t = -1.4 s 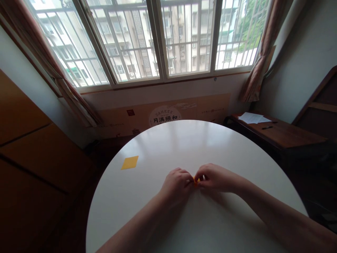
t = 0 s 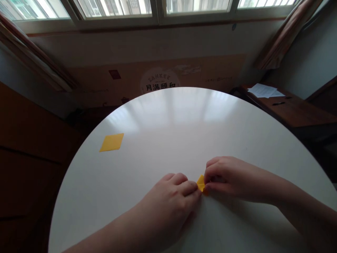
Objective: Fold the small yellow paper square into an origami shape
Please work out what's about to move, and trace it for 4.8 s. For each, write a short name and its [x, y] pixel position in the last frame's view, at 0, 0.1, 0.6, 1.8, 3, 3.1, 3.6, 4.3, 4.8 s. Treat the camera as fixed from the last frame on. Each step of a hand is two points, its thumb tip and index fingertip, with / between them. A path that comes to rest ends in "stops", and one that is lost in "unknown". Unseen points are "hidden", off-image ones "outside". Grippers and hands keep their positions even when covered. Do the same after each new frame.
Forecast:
left hand: [195, 211]/[204, 204] [195, 210]/[204, 203] [197, 207]/[206, 196] [203, 222]/[206, 187] [196, 210]/[202, 195] [194, 207]/[199, 193] [193, 198]/[198, 183] [194, 198]/[198, 183] [194, 203]/[199, 186]
right hand: [208, 186]/[207, 192] [207, 185]/[207, 191] [207, 183]/[210, 189] [215, 179]/[219, 185] [202, 181]/[204, 184] [202, 179]/[205, 183] [204, 179]/[202, 185] [206, 176]/[203, 184] [207, 176]/[201, 183]

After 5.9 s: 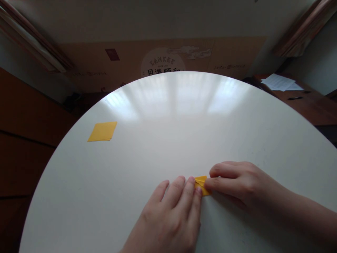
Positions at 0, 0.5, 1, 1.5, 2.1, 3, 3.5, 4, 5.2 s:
small folded yellow paper: [201, 186] [200, 184] [201, 185] [203, 187] [201, 183] [201, 185] [203, 188] [206, 186] [208, 184]
left hand: [196, 214]/[202, 190] [196, 216]/[202, 194] [196, 215]/[203, 192] [198, 217]/[204, 190] [195, 216]/[206, 190] [208, 239]/[215, 216] [199, 213]/[212, 205] [194, 207]/[212, 193] [193, 209]/[209, 189]
right hand: [214, 184]/[207, 191] [213, 184]/[207, 191] [215, 184]/[209, 192] [220, 185]/[215, 191] [214, 186]/[209, 192] [213, 184]/[205, 185] [213, 184]/[204, 189] [212, 183]/[203, 185] [211, 171]/[203, 173]

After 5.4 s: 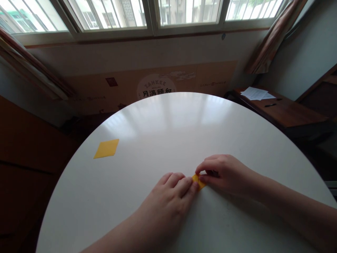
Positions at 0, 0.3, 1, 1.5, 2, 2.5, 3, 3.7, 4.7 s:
left hand: [190, 204]/[201, 185] [188, 206]/[202, 184] [187, 204]/[201, 186] [189, 203]/[201, 186] [190, 203]/[202, 197] [190, 206]/[203, 199] [191, 208]/[201, 199] [190, 208]/[201, 200] [190, 208]/[201, 204]
right hand: [202, 177]/[198, 178] [201, 177]/[198, 179] [201, 176]/[198, 179] [199, 177]/[201, 180] [200, 177]/[202, 181] [199, 177]/[201, 181] [198, 180]/[199, 183] [197, 179]/[202, 179] [199, 164]/[197, 166]

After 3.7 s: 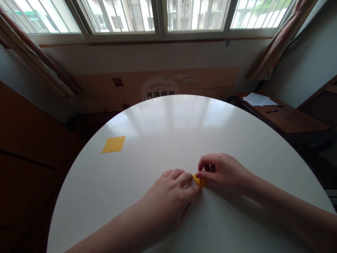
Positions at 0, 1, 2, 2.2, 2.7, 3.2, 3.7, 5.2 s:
left hand: [192, 200]/[202, 194] [191, 200]/[202, 197] [200, 208]/[205, 183] [202, 210]/[205, 185] [199, 210]/[206, 187] [195, 202]/[200, 195] [193, 196]/[200, 194] [193, 187]/[190, 186]
right hand: [199, 175]/[203, 176] [201, 161]/[199, 163] [213, 176]/[204, 178] [211, 174]/[203, 176] [208, 173]/[204, 174] [212, 175]/[205, 175] [211, 177]/[201, 175] [205, 180]/[198, 183]

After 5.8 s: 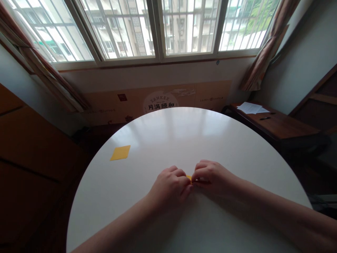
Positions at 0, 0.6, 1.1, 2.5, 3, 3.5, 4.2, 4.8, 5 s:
small folded yellow paper: [190, 179] [195, 187] stops
left hand: [190, 186]/[190, 190] [193, 203]/[198, 202] [191, 207]/[202, 201] [189, 205]/[202, 199] [190, 203]/[201, 201] [190, 204]/[199, 204] [188, 201]/[203, 199] [190, 204]/[200, 204] [189, 205]/[199, 205]
right hand: [193, 185]/[194, 185] [201, 192]/[202, 194] [201, 189]/[201, 191] [200, 186]/[201, 191] stops

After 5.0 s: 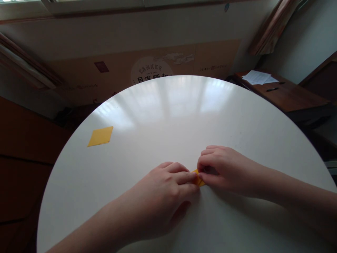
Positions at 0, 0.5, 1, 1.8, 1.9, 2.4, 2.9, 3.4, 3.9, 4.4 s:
left hand: [188, 203]/[201, 201] [190, 206]/[206, 195] [191, 208]/[206, 194] [191, 209]/[205, 194] [191, 209]/[204, 195] [190, 210]/[207, 194] [191, 211]/[208, 195] [191, 210]/[208, 194] [191, 207]/[207, 193] [192, 207]/[202, 196]

